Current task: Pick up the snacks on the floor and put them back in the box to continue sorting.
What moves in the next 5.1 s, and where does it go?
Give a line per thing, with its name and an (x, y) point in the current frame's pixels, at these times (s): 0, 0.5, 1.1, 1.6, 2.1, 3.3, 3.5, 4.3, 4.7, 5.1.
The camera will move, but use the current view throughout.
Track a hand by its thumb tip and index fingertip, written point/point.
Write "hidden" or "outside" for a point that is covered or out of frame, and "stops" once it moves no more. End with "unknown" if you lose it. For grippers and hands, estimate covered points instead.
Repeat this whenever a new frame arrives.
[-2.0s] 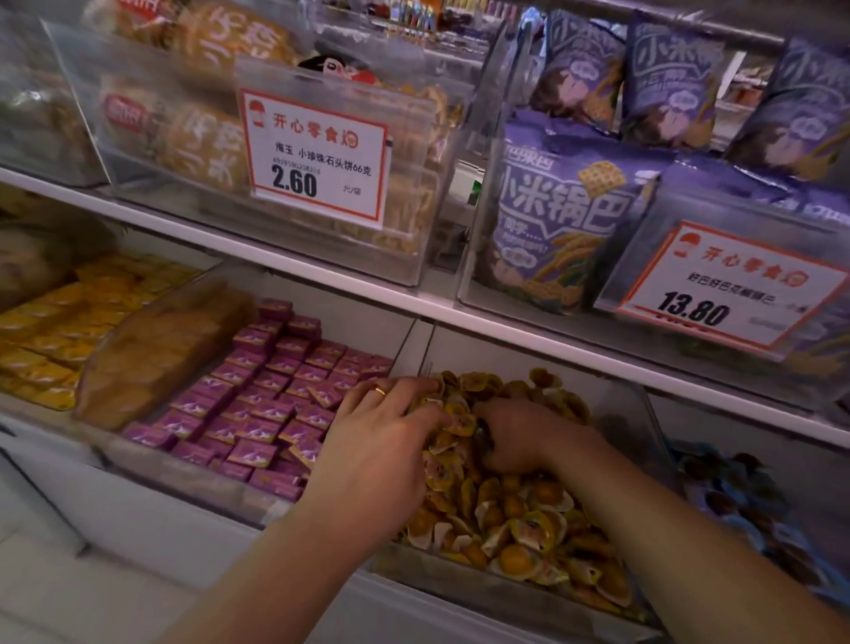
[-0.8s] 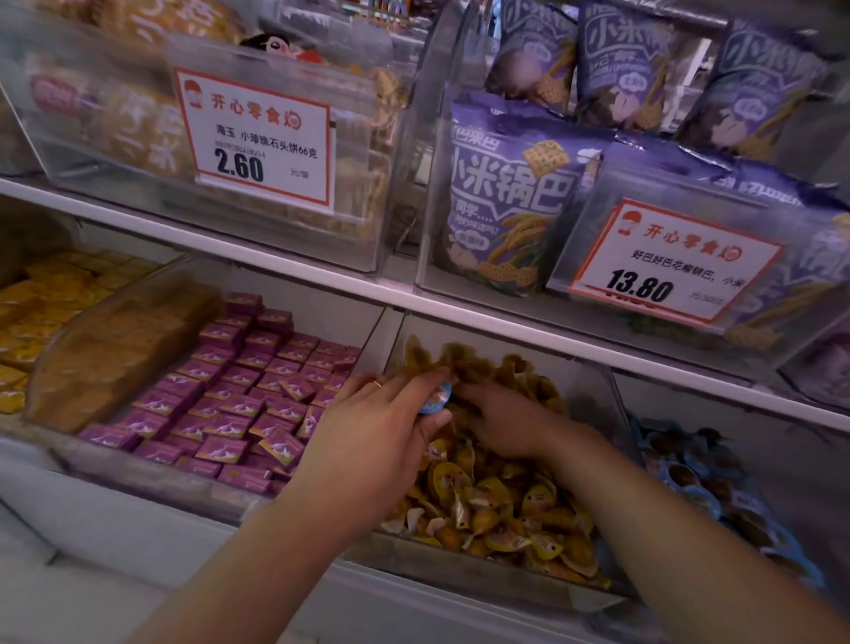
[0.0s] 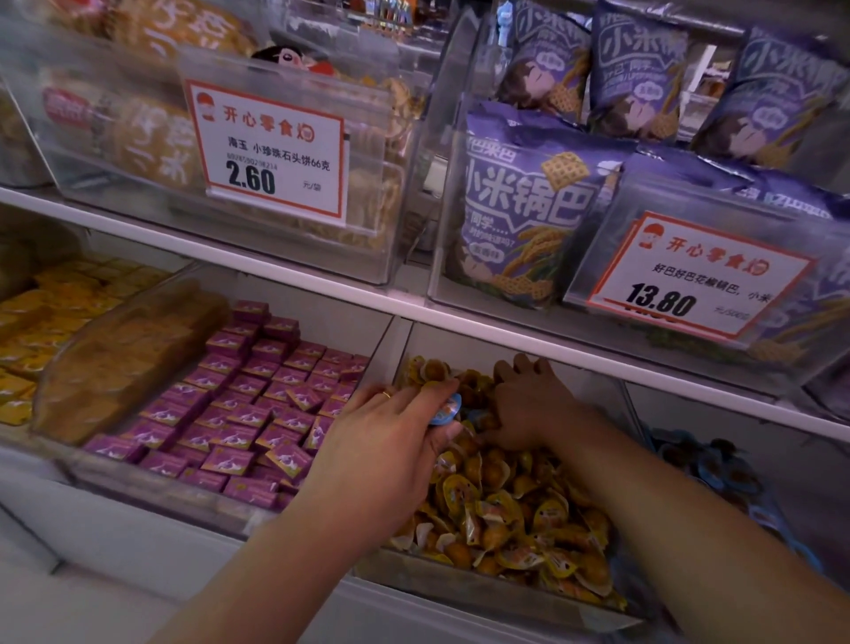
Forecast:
blue wrapped snack cup: (446, 410) (450, 410) (448, 409) (445, 406) (446, 401) (503, 471) (496, 473) (639, 505) hidden hidden
blue wrapped snack cup: hidden hidden hidden hidden (469, 389) (522, 425) (505, 461) (656, 474) hidden hidden
left hand: (454, 418)/(452, 387) (456, 420)/(454, 389) (455, 418)/(457, 383) (455, 416)/(456, 382) (456, 410)/(454, 379) (487, 435)/(500, 431) (508, 433)/(500, 426) (681, 530)/(629, 400) (491, 460)/(486, 429) (513, 513)/(487, 461)
right hand: (473, 435)/(500, 409) (465, 425)/(463, 406) (457, 419)/(461, 391) (456, 430)/(450, 400) (461, 403)/(462, 394) (520, 427)/(515, 410) (487, 469)/(480, 413) (620, 453)/(604, 432) (701, 486)/(693, 464) (549, 494)/(517, 466)

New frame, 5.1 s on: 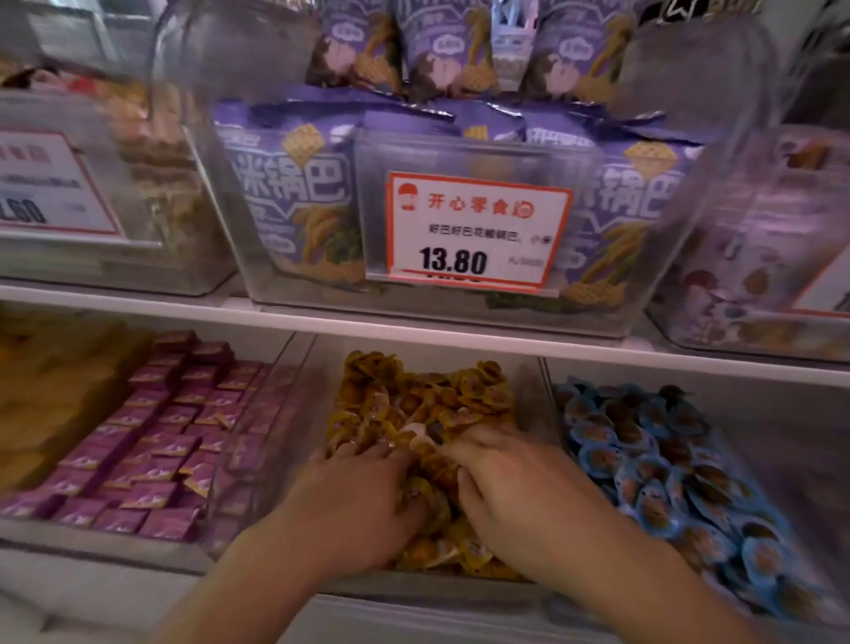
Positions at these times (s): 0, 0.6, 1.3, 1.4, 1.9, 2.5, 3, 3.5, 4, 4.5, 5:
blue wrapped snack cup: hidden hidden (402, 440) (386, 436) (422, 457) (344, 414) (335, 420) (338, 423) (340, 424) (340, 412) (443, 435)
blue wrapped snack cup: hidden hidden hidden hidden hidden hidden hidden hidden hidden (400, 416) (486, 417)
left hand: (430, 499)/(416, 450) (394, 497)/(385, 466) (363, 450)/(367, 397) (366, 448)/(364, 388) (399, 461)/(397, 409) (354, 415)/(364, 401) (353, 428)/(366, 405) (355, 427)/(370, 408) (360, 425)/(373, 411) (360, 412)/(371, 395) (431, 395)/(439, 381)
right hand: (454, 475)/(429, 452) (438, 436)/(445, 429) (375, 425)/(372, 429) (372, 387)/(368, 395) (418, 448)/(389, 441) (419, 499)/(364, 482) (409, 461)/(405, 470) (379, 483)/(405, 474) (381, 495)/(409, 494) (388, 419)/(387, 414) (478, 403)/(463, 409)

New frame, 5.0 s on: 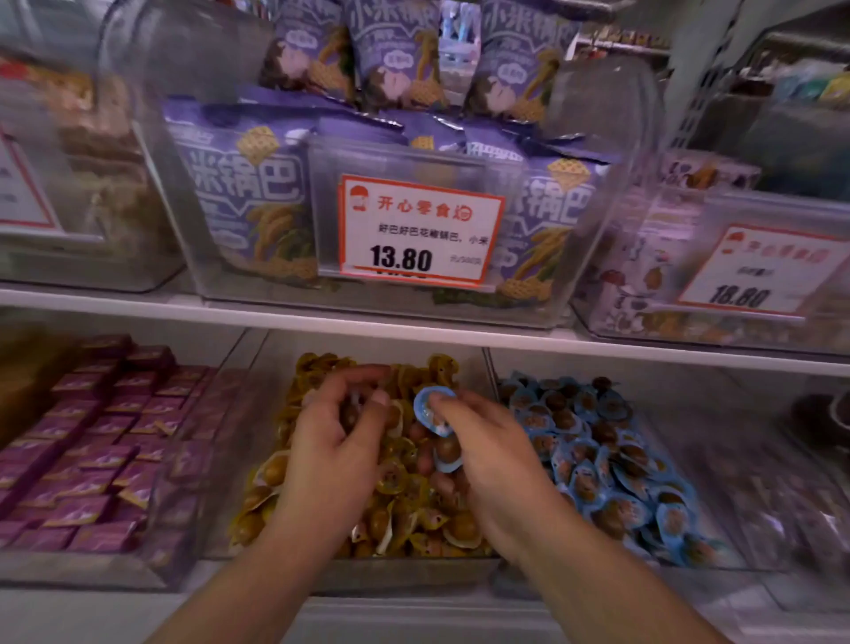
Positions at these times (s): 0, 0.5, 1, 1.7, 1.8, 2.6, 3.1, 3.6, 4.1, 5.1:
blue wrapped snack cup: (394, 426) (529, 447) hidden hidden hidden hidden hidden hidden hidden hidden
blue wrapped snack cup: (434, 408) (562, 427) hidden hidden hidden hidden hidden hidden hidden hidden
blue wrapped snack cup: hidden hidden hidden hidden hidden hidden (319, 408) (294, 389) (295, 388) (323, 411)
left hand: (382, 390)/(390, 375) (536, 477)/(525, 387) (406, 489)/(415, 469) (395, 469)/(400, 450) (378, 455)/(370, 439) (378, 474)/(373, 445) (358, 393)/(328, 417) (318, 387)/(315, 396) (318, 384)/(317, 390) (328, 392)/(334, 394)
right hand: (427, 395)/(412, 402) (513, 428)/(509, 423) (621, 398)/(608, 404) (463, 502)/(460, 481) (460, 494)/(459, 480) (442, 470)/(443, 476) (388, 481)/(366, 480) (369, 500)/(382, 468) (373, 521)/(378, 495) (352, 528)/(337, 544)

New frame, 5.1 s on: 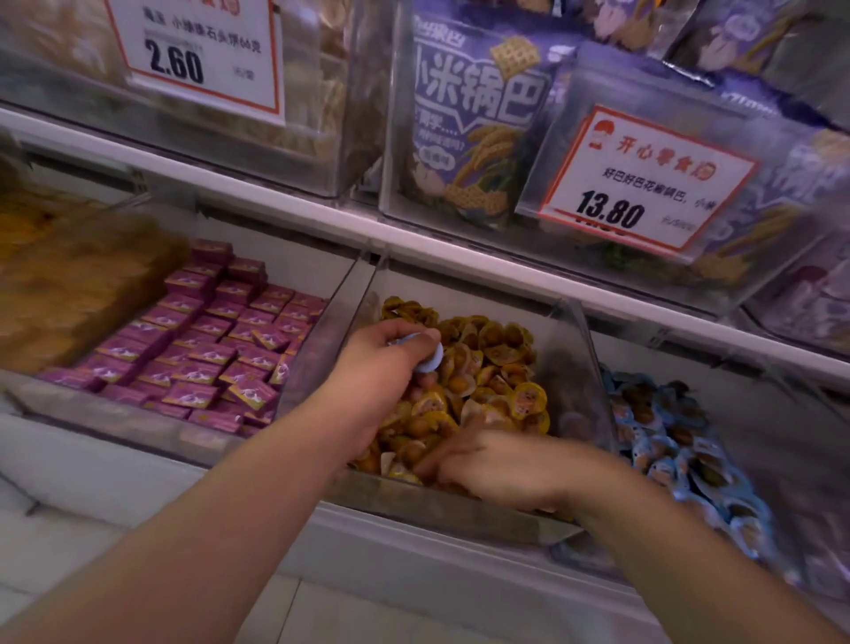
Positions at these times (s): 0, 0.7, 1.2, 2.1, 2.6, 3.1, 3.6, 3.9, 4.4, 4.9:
blue wrapped snack cup: (425, 353) (423, 352) (425, 350) (428, 357) (506, 398) (647, 398) hidden hidden hidden hidden
blue wrapped snack cup: hidden hidden hidden (475, 389) (524, 400) (654, 403) hidden hidden hidden hidden
left hand: (433, 336)/(438, 339) (430, 333)/(435, 335) (428, 335)/(435, 336) (433, 341)/(440, 344) (501, 358)/(522, 356) (599, 414)/(583, 353) (582, 420)/(579, 410) (447, 391)/(463, 375) (330, 422)/(366, 388) (326, 414)/(367, 400)
right hand: (438, 466)/(415, 478) (445, 447)/(403, 443) (435, 470)/(418, 495) (456, 401)/(455, 387) (513, 399)/(494, 369) (623, 372)/(623, 361) (804, 453)/(737, 452) (642, 411)/(609, 409) (393, 409)/(364, 441) (406, 403)/(382, 409)

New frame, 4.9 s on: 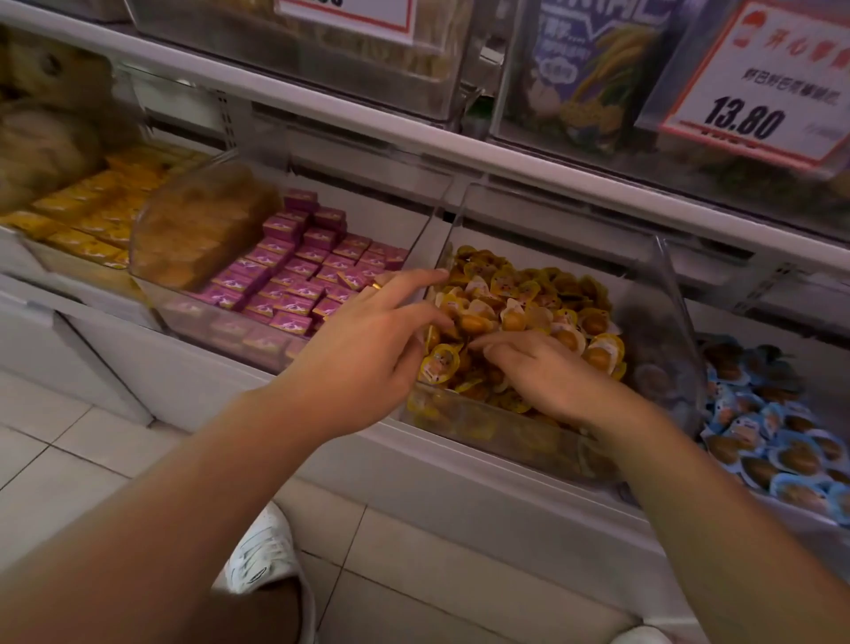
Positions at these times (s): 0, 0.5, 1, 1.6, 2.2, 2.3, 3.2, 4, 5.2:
left hand: (418, 336)/(453, 328) (421, 340)/(455, 333) (427, 331)/(457, 324) (632, 426)/(629, 420) (558, 424)/(576, 397) (526, 417)/(547, 385) (575, 423)/(552, 376) (478, 339)/(519, 349) (529, 386)/(526, 408)
right hand: (484, 339)/(459, 346) (452, 384)/(450, 411) (504, 398)/(482, 376) (777, 406)/(750, 398) (685, 387)/(664, 370) (680, 391)/(660, 375) (670, 349)/(646, 330) (658, 351)/(629, 339) (664, 353)/(633, 344)

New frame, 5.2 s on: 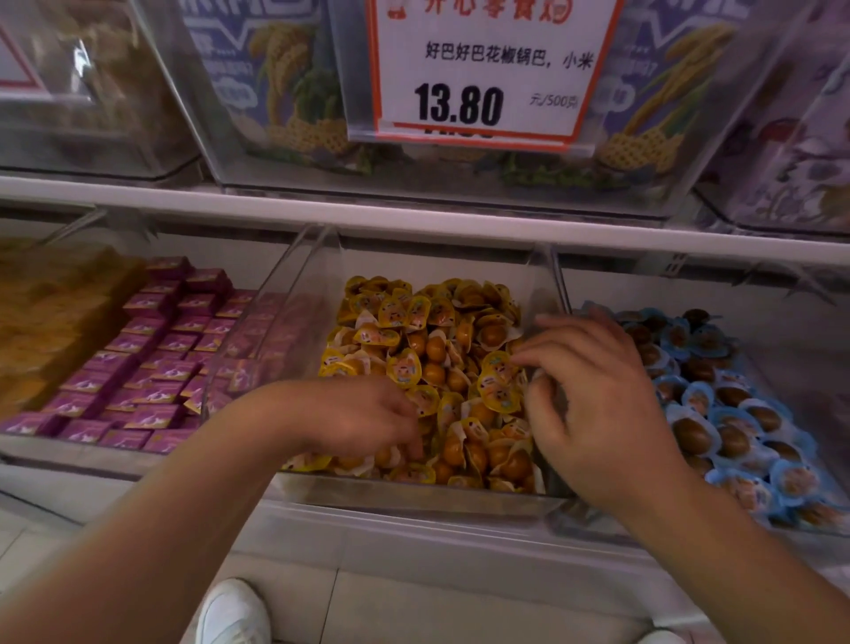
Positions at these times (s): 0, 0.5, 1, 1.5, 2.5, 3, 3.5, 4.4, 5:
blue wrapped snack cup: hidden hidden hidden hidden hidden hidden hidden (478, 381) (380, 393)
left hand: (421, 430)/(427, 454) (400, 298)/(378, 295) (407, 266)/(386, 279) (418, 292)/(419, 296) (408, 399)/(404, 389) (407, 408)/(397, 399) (380, 369)/(377, 395) (456, 428)/(440, 348) (405, 388)/(379, 403)
right hand: (538, 371)/(514, 362) (479, 284)/(486, 292) (485, 284)/(467, 307) (443, 270)/(435, 287) (454, 282)/(462, 293) unknown

